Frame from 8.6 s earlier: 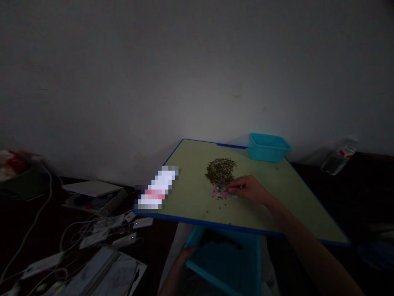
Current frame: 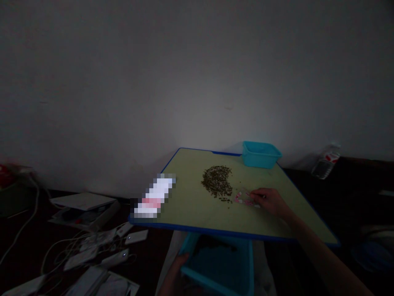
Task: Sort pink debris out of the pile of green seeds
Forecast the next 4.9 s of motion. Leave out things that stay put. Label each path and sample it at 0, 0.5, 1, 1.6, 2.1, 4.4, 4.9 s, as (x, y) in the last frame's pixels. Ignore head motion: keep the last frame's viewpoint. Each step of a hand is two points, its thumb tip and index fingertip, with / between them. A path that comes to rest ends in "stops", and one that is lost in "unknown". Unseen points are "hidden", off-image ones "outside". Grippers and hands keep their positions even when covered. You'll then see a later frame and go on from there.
clear plastic scraper with pink pattern: (244, 197) (242, 197) (240, 198) (238, 202) (231, 215) (227, 188) (226, 191)
left hand: (188, 249)/(195, 242) (188, 247)/(194, 240) (188, 250)/(195, 242) (188, 250)/(195, 244) (188, 250)/(194, 251) stops
right hand: (253, 195)/(249, 198) (249, 194)/(246, 196) (247, 194)/(245, 198) (247, 198)/(244, 201) (239, 209)/(237, 214) (235, 185)/(232, 186) (233, 188)/(231, 190)

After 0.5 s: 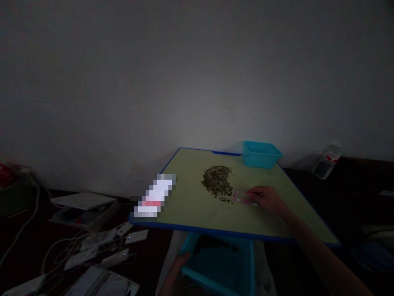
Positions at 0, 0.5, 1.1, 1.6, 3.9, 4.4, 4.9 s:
clear plastic scraper with pink pattern: (242, 197) (240, 198) (238, 202) (231, 215) (228, 188) (226, 190) (225, 192)
left hand: (188, 247)/(194, 240) (188, 250)/(195, 242) (189, 250)/(195, 244) (188, 250)/(194, 251) (192, 252)/(193, 249) (193, 249)/(195, 248) (190, 248)/(195, 244)
right hand: (249, 193)/(246, 196) (247, 194)/(245, 198) (247, 198)/(244, 201) (239, 209)/(238, 214) (235, 185)/(232, 186) (233, 187)/(231, 190) (232, 190)/(231, 194)

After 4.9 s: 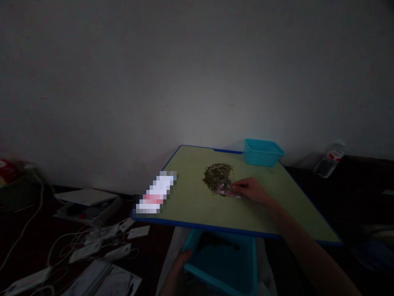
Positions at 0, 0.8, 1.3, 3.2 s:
clear plastic scraper with pink pattern: (227, 190) (226, 191) (225, 192) (223, 198)
left hand: (191, 244)/(196, 240) (190, 240)/(193, 241) (195, 244)/(196, 249) (191, 239)/(194, 241)
right hand: (233, 187)/(232, 191) (231, 189)/(230, 192) (231, 189)/(230, 192) (229, 194)/(226, 196)

